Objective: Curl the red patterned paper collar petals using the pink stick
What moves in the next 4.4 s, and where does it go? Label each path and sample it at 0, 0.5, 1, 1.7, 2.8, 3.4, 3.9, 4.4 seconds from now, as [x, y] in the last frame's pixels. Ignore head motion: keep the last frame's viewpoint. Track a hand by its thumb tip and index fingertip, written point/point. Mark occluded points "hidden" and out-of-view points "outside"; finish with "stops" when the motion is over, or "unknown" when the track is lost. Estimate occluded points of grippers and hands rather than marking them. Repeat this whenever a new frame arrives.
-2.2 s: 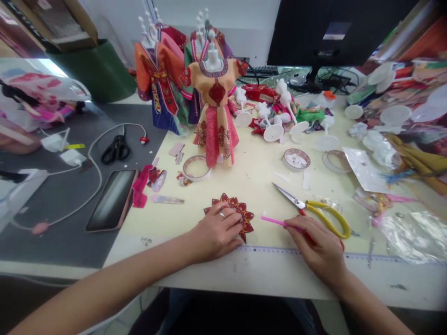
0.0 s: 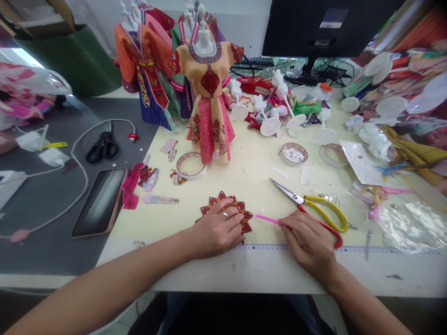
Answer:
pink stick: [270, 220] [272, 220] [271, 220] [270, 220] [273, 218] [276, 215] stops
left hand: [244, 236]/[238, 230] [243, 235]/[239, 230] [249, 247]/[249, 228] [251, 254]/[253, 226] [254, 257]/[255, 225] [250, 253]/[253, 226] [253, 256]/[251, 228] [202, 207]/[201, 187]
right hand: [286, 229]/[278, 224] [287, 229]/[281, 225] [286, 229]/[280, 224] [286, 229]/[280, 224] [289, 226]/[281, 221] [292, 225]/[286, 221] [290, 226]/[287, 220] [292, 225]/[290, 219]

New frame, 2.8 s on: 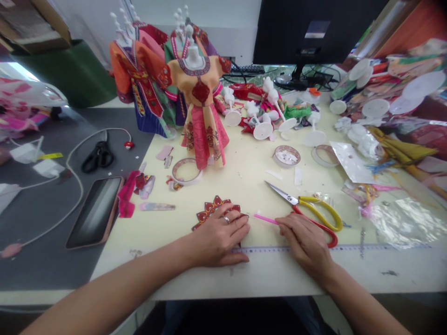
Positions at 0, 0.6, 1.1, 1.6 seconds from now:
left hand: [250, 260]/[251, 228] [247, 256]/[249, 229] [249, 259]/[247, 231] [197, 212]/[196, 193]

